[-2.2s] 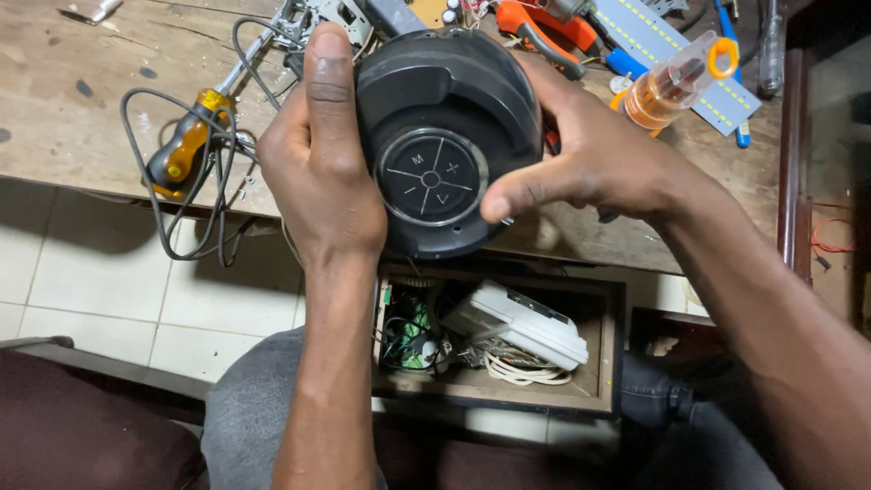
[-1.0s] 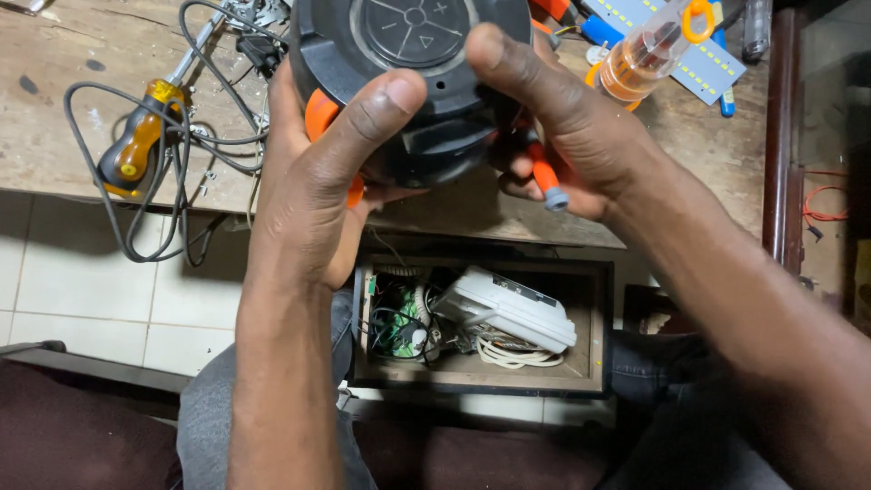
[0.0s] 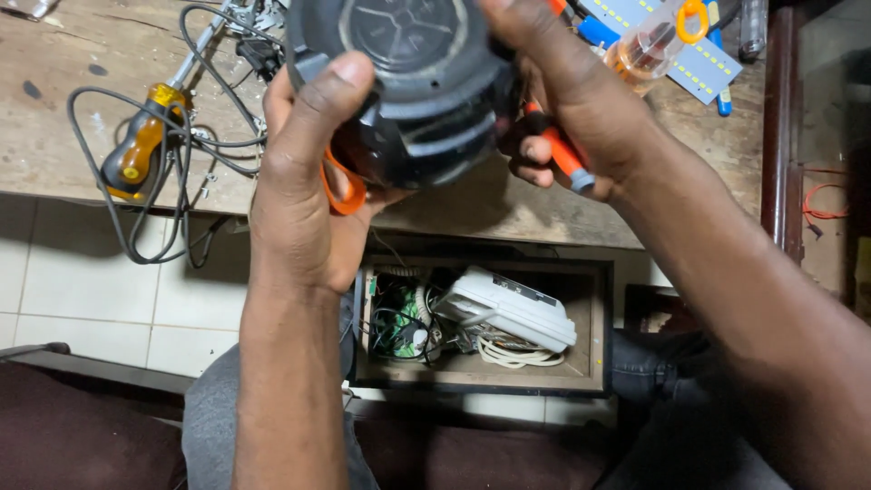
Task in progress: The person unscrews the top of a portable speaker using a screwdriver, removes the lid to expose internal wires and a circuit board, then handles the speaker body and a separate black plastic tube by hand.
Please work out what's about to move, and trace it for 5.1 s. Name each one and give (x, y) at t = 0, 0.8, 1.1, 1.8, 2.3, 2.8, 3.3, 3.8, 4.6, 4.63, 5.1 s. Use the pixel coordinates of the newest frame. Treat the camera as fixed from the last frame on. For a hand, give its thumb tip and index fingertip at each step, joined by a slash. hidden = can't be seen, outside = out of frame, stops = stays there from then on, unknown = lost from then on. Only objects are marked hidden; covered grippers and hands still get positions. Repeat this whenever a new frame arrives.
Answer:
black portable speaker with orange strap: (403, 82) (408, 82) (402, 101) (387, 112) (381, 113) (385, 118) (381, 121) (381, 119) (388, 120) stops
small orange and grey screwdriver: (561, 151) (568, 156) (554, 180) (533, 188) (521, 193) (536, 213) (540, 208) (544, 203) (530, 204) (530, 205) (531, 190)
left hand: (361, 82)/(344, 39) (375, 142)/(344, 31) (382, 151)/(320, 36) (368, 117)/(319, 56) (369, 112)/(325, 63) (364, 120)/(326, 60) (359, 122)/(326, 69) (365, 99)/(337, 68) (364, 140)/(337, 78) (364, 141)/(339, 79) (375, 142)/(329, 72)
right hand: (495, 5)/(463, 92) (487, 102)/(466, 67) (455, 113)/outside (425, 167)/(449, 6) (425, 152)/(440, 15) (432, 137)/(437, 28) (423, 146)/(438, 21) (425, 142)/(430, 33) (431, 113)/(425, 42) (430, 115)/(426, 43) (434, 124)/(425, 45)

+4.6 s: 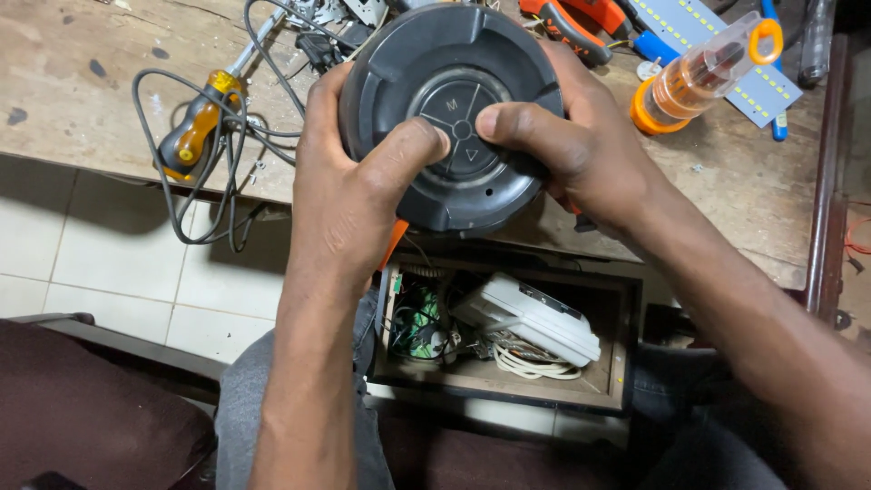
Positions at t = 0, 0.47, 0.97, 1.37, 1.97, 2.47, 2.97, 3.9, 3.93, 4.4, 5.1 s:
black portable speaker with orange strap: (453, 118) (451, 122) (443, 125) (445, 126) (236, 71) (31, 17) outside stops
small orange and grey screwdriver: (578, 212) (579, 197) hidden hidden hidden (447, 260) (435, 138) (402, 145) (402, 143) (400, 139) (446, 69)
small orange and grey screwdriver: hidden hidden hidden hidden hidden hidden hidden hidden hidden outside (240, 40)
left hand: (427, 136)/(400, 74) (439, 138)/(390, 66) (435, 116)/(387, 70) (433, 110)/(371, 62) unknown
right hand: (490, 115)/(485, 44) (493, 125)/(482, 47) (466, 163)/(494, 41) (467, 165)/(488, 44) (510, 271)/(413, 194) (469, 263)/(411, 261) (434, 153)/(432, 136) (413, 152)/(422, 144) (412, 151)/(420, 143) (409, 145)/(419, 141) (399, 109)/(398, 29)

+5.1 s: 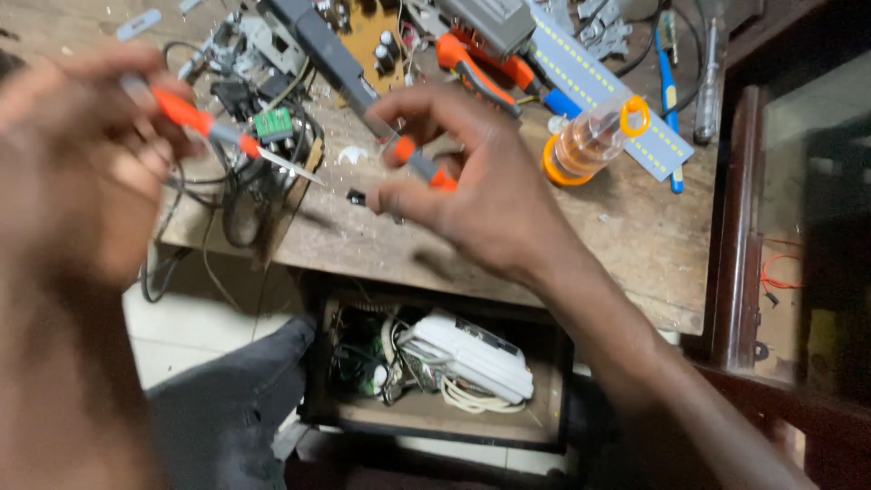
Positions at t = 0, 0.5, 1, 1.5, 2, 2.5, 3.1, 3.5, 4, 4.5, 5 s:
small orange and grey screwdriver: (422, 163) (450, 190) (483, 169) (481, 172) (451, 191) (449, 196) (456, 181) (462, 179) (454, 185) (448, 187) (467, 150)
small orange and grey screwdriver: (207, 124) (318, 157) (337, 147) (356, 151) (322, 151) (332, 152) (290, 172) (270, 186) (286, 200) (282, 210) (279, 141)
left hand: (132, 101)/(153, 66) (305, 126)/(302, 100) (319, 78)/(319, 77) (335, 74)/(342, 79) (316, 76)/(337, 85) (319, 101)/(300, 72) (361, 132)/(385, 91) (373, 153)/(389, 110) (386, 145)/(390, 108) (396, 150)/(391, 122) (434, 116)/(414, 113)
right hand: (374, 200)/(374, 125) (396, 218)/(405, 184) (452, 191)/(436, 177) (456, 214)/(447, 195) (396, 218)/(407, 218) (406, 201)/(418, 204) (425, 199)/(445, 202) (437, 205)/(426, 156) (433, 202)/(421, 199) (432, 207)/(421, 216) (426, 178)/(434, 171)

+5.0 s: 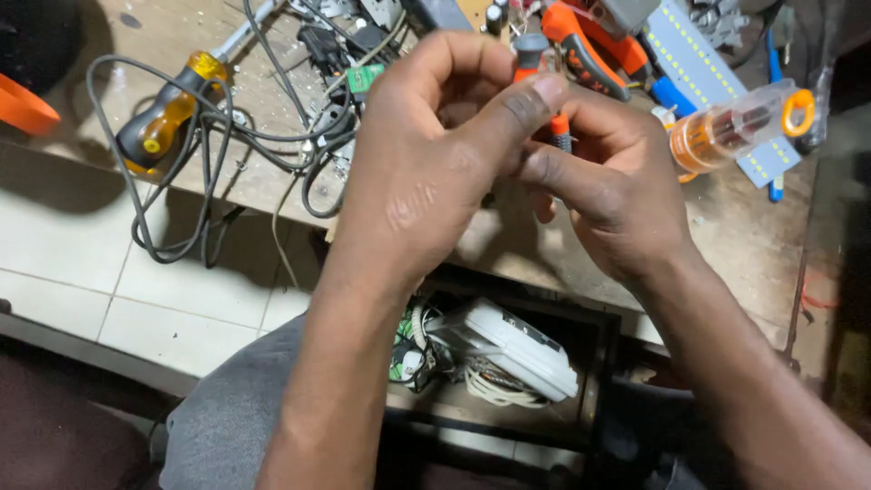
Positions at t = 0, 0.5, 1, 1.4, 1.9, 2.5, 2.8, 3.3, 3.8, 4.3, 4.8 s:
small orange and grey screwdriver: (561, 132) (551, 144) (547, 154) (544, 150) (522, 139) hidden hidden hidden hidden hidden hidden
small orange and grey screwdriver: (527, 75) (518, 111) (496, 145) (494, 166) stops
long black plastic tube casing: (442, 14) (442, 14) (442, 14) (442, 14) (442, 14) (442, 14) outside outside (253, 45) (221, 49) (369, 70)
left hand: (552, 87)/(520, 83) (499, 104)/(501, 105) (402, 63)/(382, 20) (336, 38)/(312, 3) (248, 21)/outside (336, 48)/(331, 32) (355, 59)/(354, 51) (355, 50)/(337, 38) outside/(242, 44) outside/(219, 37) (327, 23)/(306, 40)
right hand: (511, 157)/(516, 151) (519, 161)/(516, 146) (527, 160)/(520, 133) (537, 156)/(527, 137) (564, 162)/(532, 139) (493, 123)/(504, 104) (466, 103)/(499, 88) (505, 59)/(489, 99) (475, 213)/(461, 210) (427, 174)/(452, 133) (483, 126)/(507, 107)

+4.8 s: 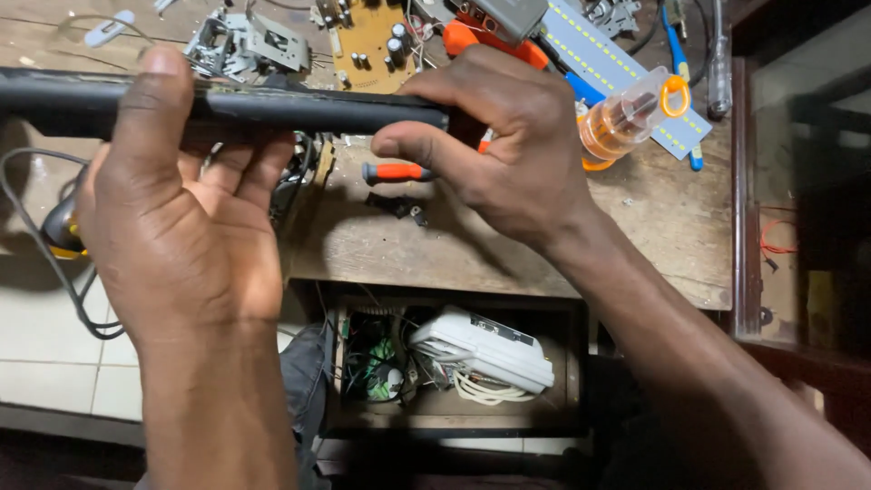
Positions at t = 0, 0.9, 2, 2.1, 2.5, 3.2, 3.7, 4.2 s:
long black plastic tube casing: (204, 109) (260, 108) (154, 112) (151, 110) (66, 112) (11, 141) (19, 153) (24, 154)
left hand: (167, 70)/(182, 83) (193, 75)/(186, 83) (161, 87)/(153, 85) (158, 84)/(157, 91) (126, 76)/(156, 92) (68, 84)/(99, 93) (29, 80)/(80, 108) (23, 92)/(96, 122)
right hand: (377, 134)/(399, 111) (446, 54)/(450, 95) (414, 138)/(408, 68) (403, 134)/(405, 70) (385, 149)/(405, 101) (348, 222)/(382, 164) (344, 247)/(396, 202) (342, 243)/(416, 230)

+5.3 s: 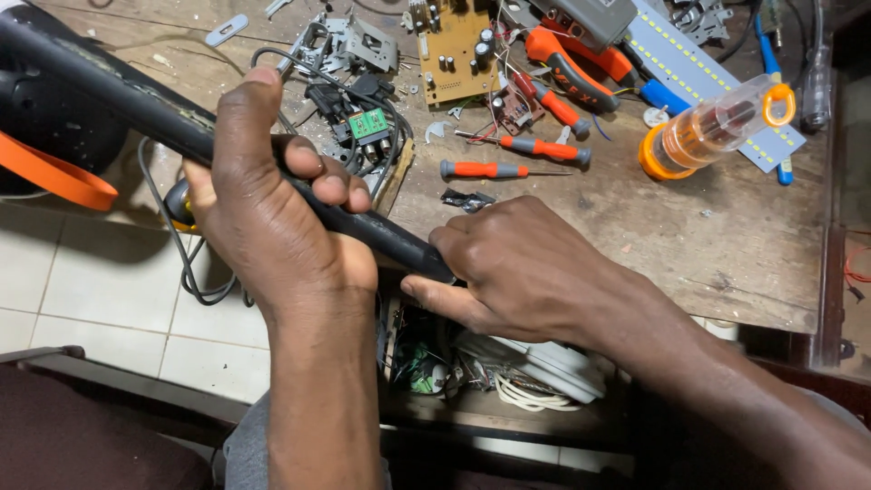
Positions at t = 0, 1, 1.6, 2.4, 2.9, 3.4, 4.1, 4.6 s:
long black plastic tube casing: (218, 143) (246, 141) (257, 157) (283, 151) (302, 150) (303, 153) (332, 148) (384, 143)
left hand: (263, 84)/(256, 99) (277, 73)/(308, 115) (270, 76)/(302, 125) (319, 84)/(323, 148) (324, 86)/(327, 91) (329, 82)/(310, 101) (327, 69)/(331, 106) (383, 70)/(376, 116)
right hand: (409, 292)/(469, 274) (400, 303)/(433, 289) (399, 227)/(437, 310) (403, 214)/(413, 300) (405, 216)/(416, 277) (408, 212)/(406, 298) (423, 204)/(406, 293) (458, 188)/(407, 298)

